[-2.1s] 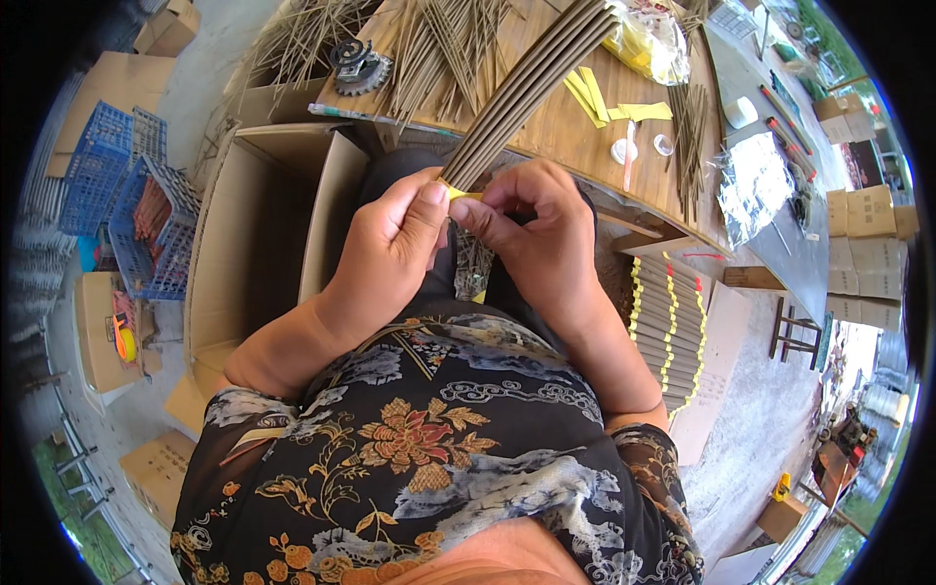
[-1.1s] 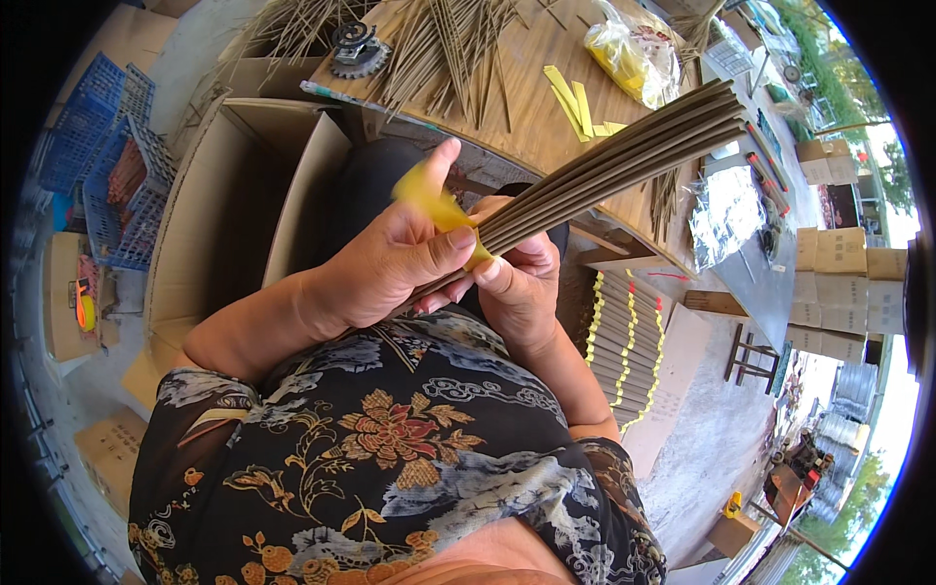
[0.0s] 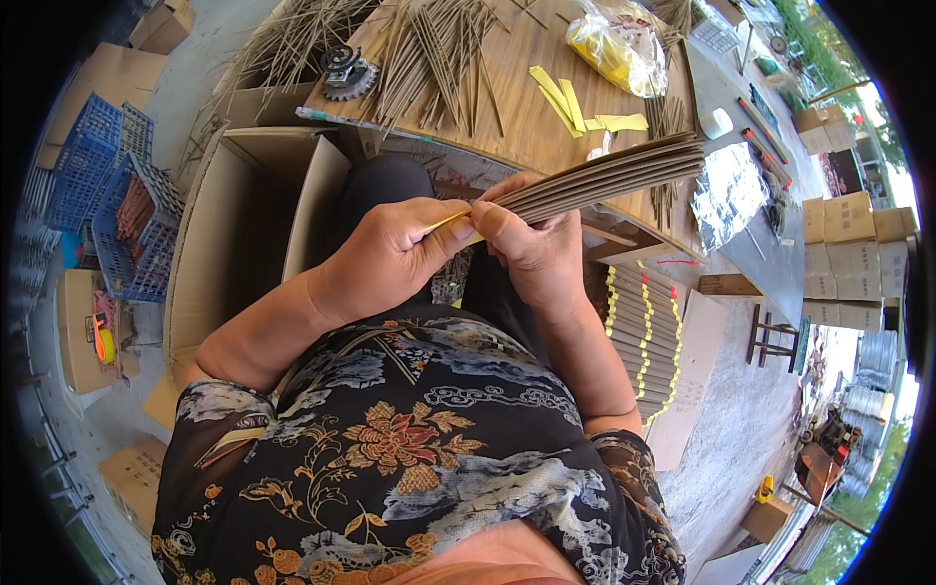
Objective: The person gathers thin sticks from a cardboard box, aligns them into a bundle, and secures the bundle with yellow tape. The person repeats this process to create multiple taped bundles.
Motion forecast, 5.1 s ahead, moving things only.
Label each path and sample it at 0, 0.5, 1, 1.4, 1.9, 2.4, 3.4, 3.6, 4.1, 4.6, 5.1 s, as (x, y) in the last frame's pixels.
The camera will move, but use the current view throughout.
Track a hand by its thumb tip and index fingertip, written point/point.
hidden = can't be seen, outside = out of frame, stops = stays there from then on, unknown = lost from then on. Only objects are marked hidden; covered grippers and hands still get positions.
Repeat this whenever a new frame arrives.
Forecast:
bundle of thin brown sticks: (538, 202) (543, 211) (539, 201) (525, 174) (519, 171) (517, 167) (537, 165) (546, 158) (548, 121) (513, 73) (476, 56)
yellow paper strip: (456, 224) (460, 243) (475, 242) (473, 221) (472, 203) (467, 202) (476, 219) (479, 214) (495, 179) (499, 123) (472, 97)
white glue spatula: (605, 143) (605, 143) (605, 143) (605, 143) (605, 143) (605, 143) (605, 143) (605, 143) (605, 143) (597, 157) (526, 149)
left hand: (473, 232)/(481, 223) (476, 243)/(486, 203) (461, 233)/(478, 186) (450, 210)/(470, 166) (445, 215)/(466, 165) (457, 222)/(480, 168) (470, 207)/(481, 218) (480, 206)/(486, 218) (493, 166)/(498, 176) (482, 108)/(510, 115) (444, 81)/(493, 98)
right hand: (478, 209)/(482, 206) (488, 209)/(493, 205) (491, 198)/(489, 206) (482, 192)/(477, 188) (475, 215)/(477, 182) (479, 214)/(477, 195) (577, 91)/(548, 130) (570, 82)/(558, 130) (601, 66)/(565, 87) (594, 175)/(592, 193) (558, 210)/(545, 197)

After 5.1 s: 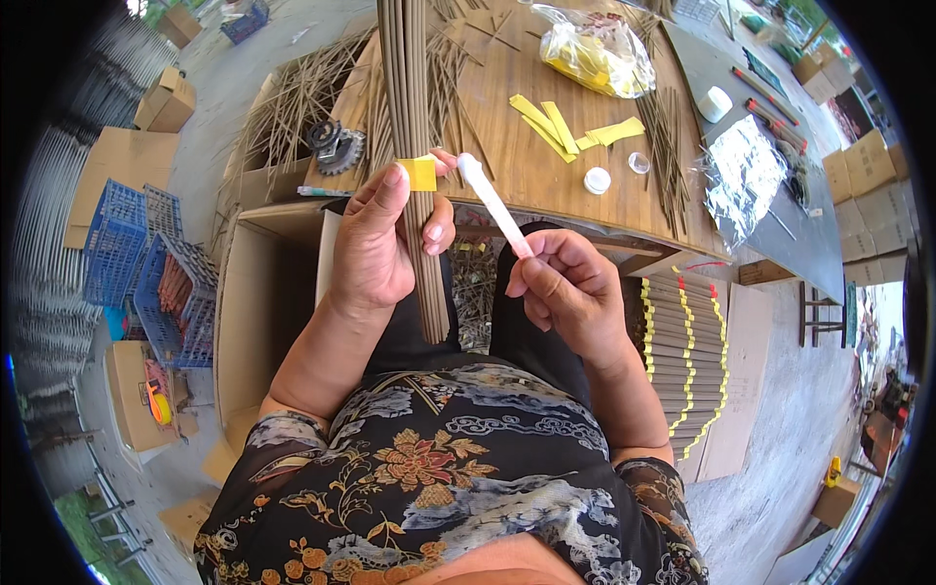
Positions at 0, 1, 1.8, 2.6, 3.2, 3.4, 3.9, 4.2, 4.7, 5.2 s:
bundle of thin brown sticks: (411, 132) (341, 164) (297, 184) (308, 190) (379, 144) (396, 127) (458, 131) (480, 151) (436, 192) (414, 195)
yellow paper strip: (418, 174) (355, 213) (318, 236) (330, 241) (392, 191) (403, 173) (456, 176) (477, 204) (429, 252) (411, 259)
white glue spatula: (494, 205) (399, 245) (356, 280) (358, 290) (418, 255) (598, 165) (600, 169) (602, 177) stops
left hand: (386, 167)/(441, 168) (331, 215)/(385, 205) (289, 249)/(355, 210) (293, 251)/(365, 226) (349, 190)/(413, 184) (374, 168)/(425, 174) (435, 168)/(473, 175) (457, 193)/(487, 202) (393, 245)/(457, 246) (375, 245)/(449, 251)
right hand: (535, 263)/(522, 251) (456, 311)/(437, 279) (424, 347)/(405, 312) (426, 350)/(403, 312) (489, 301)/(468, 270) (603, 201)/(601, 201) (605, 189)/(602, 199) (538, 213)/(561, 171) (429, 276)/(420, 240) (430, 281)/(408, 236)

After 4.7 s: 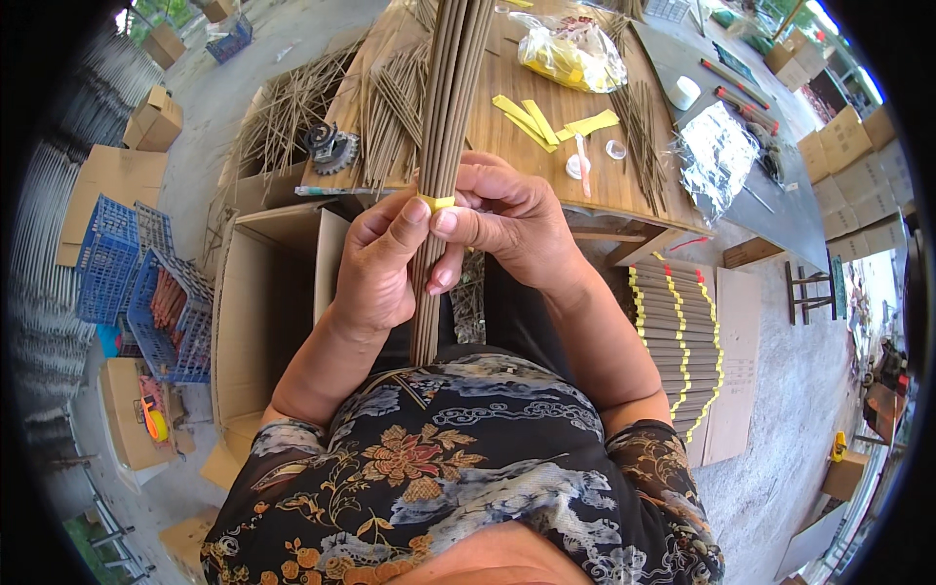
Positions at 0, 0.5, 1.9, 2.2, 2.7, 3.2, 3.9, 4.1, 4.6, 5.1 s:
bundle of thin brown sticks: (442, 154) (422, 157) (356, 128) (363, 134) (360, 213) (374, 227) (396, 235) (397, 229) (396, 225) (386, 243)
yellow paper strip: (436, 206) (420, 214) (375, 167) (395, 171) hidden hidden hidden hidden hidden hidden
left hand: (405, 199)/(460, 203) (387, 203)/(453, 208) (350, 172)/(388, 141) (354, 179)/(366, 124) (276, 133)/(292, 130) (279, 101)/(298, 103) (311, 76)/(329, 83) (293, 73)/(322, 82) (320, 88)/(329, 94) (287, 95)/(311, 87)
right hand: (437, 225)/(427, 199) (439, 229)/(416, 194) (420, 185)/(414, 122) (397, 223)/(392, 172) (371, 258)/(388, 215) (362, 257)/(395, 258) (374, 260)/(408, 265) (380, 257)/(406, 259) (374, 247)/(407, 249) (368, 265)/(396, 260)

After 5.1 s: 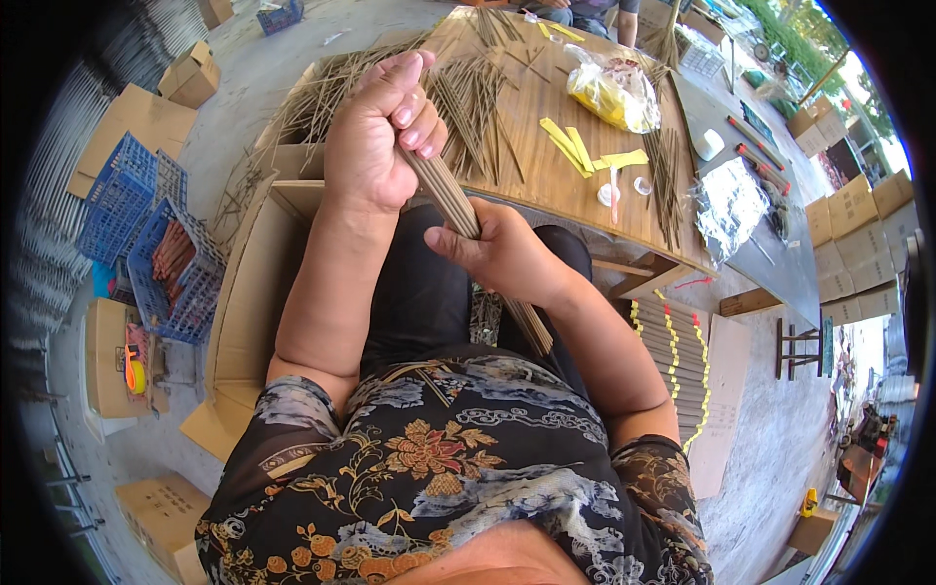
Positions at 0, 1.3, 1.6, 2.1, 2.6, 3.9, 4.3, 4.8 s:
bundle of thin brown sticks: (461, 215) (464, 201) (500, 163) (585, 84) (571, 79) (429, 264) (412, 321) (409, 316)
yellow paper strip: hidden hidden hidden hidden hidden (391, 302) (371, 360) (366, 361)
left hand: (412, 58)/(432, 59) (478, 113)/(477, 103) (552, 65)/(546, 69) (637, 54)/(615, 62) (615, 41)/(601, 51) (525, 231)/(520, 219) (475, 248)/(493, 267) (456, 237)/(466, 272)
right hand: (432, 234)/(454, 237) (446, 215)/(444, 185) (460, 172)/(466, 125) (545, 90)/(568, 58) (536, 86)/(554, 54) (483, 196)/(512, 173) (482, 226)/(493, 236) (471, 272)/(465, 239)

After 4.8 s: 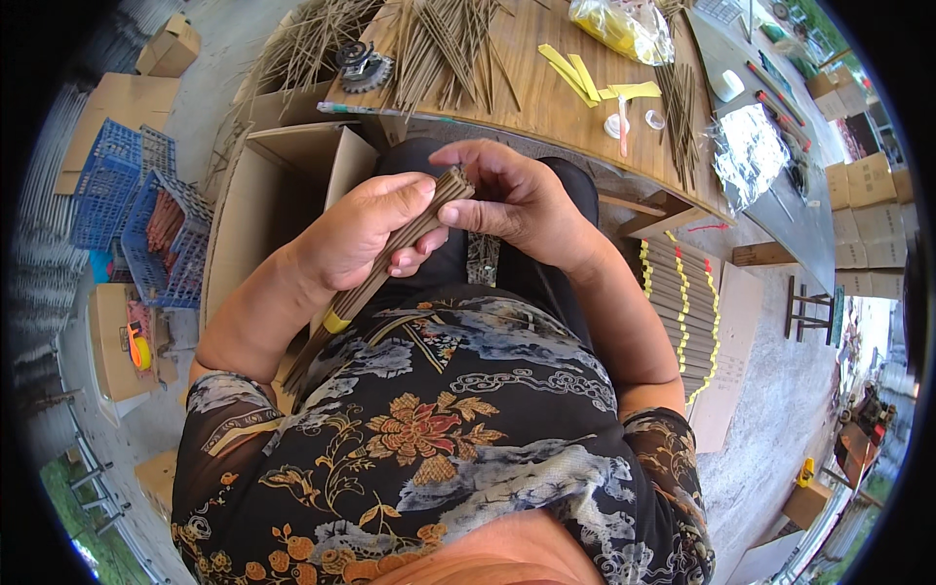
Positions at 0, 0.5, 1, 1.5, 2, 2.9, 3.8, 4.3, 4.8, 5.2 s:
bundle of thin brown sticks: (380, 266) (395, 272) (379, 231) (364, 199) (362, 195) (359, 209) (368, 216) (376, 217) (390, 224) (391, 223)
yellow paper strip: (335, 320) (337, 311) (339, 270) (330, 234) (329, 225) (329, 244) hidden hidden hidden hidden
yellow paper strip: (584, 78) (584, 78) (584, 78) (553, 69) (553, 74) (460, 130) (464, 188) (431, 158) (468, 200) (476, 205)
left hand: (430, 172)/(444, 211) (443, 205)/(458, 250) (430, 164)/(436, 199) (399, 139)/(408, 168) (399, 136)/(410, 165) (404, 130)/(421, 157) (408, 150)/(433, 159) (415, 156)/(438, 163) (420, 168)/(446, 174) (419, 166)/(450, 178)
right hand: (448, 212)/(443, 174) (463, 253)/(452, 210) (462, 180)/(453, 141) (547, 88)/(549, 85) (557, 83)/(559, 85) (467, 134)/(460, 142) (452, 168)/(449, 166) (434, 163)/(444, 173) (439, 169)/(460, 187) (444, 176)/(466, 188)

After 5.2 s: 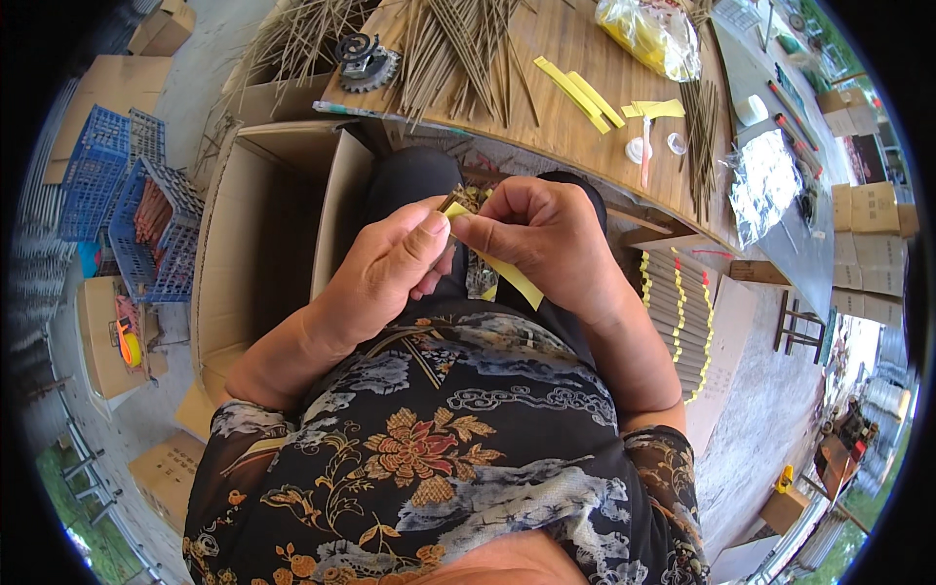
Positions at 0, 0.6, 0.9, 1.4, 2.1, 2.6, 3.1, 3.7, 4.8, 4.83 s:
bundle of thin brown sticks: (402, 278) (412, 283) (414, 280) (438, 286) (446, 308) (454, 314) (448, 313) (443, 311) (444, 284) (446, 288)
yellow paper strip: (497, 263) (492, 258) (464, 217) (468, 220) (467, 243) (488, 247) (499, 279) (500, 301) (485, 233) (487, 239)
left hand: (436, 216)/(469, 225) (439, 208)/(461, 242) (441, 212)/(467, 229) (459, 233)/(478, 205) (479, 254)/(477, 209) (502, 262)/(521, 236) (496, 258)/(526, 241) (491, 248)/(527, 267) (455, 214)/(484, 193) (456, 215)/(486, 197)
right hand: (464, 228)/(485, 237) (463, 233)/(496, 222) (470, 236)/(495, 226) (479, 246)/(470, 243) (496, 292)/(488, 256) (512, 274)/(502, 264) (515, 285)/(501, 265) (516, 303)/(504, 285) (508, 257)/(507, 255) (511, 261)/(509, 258)

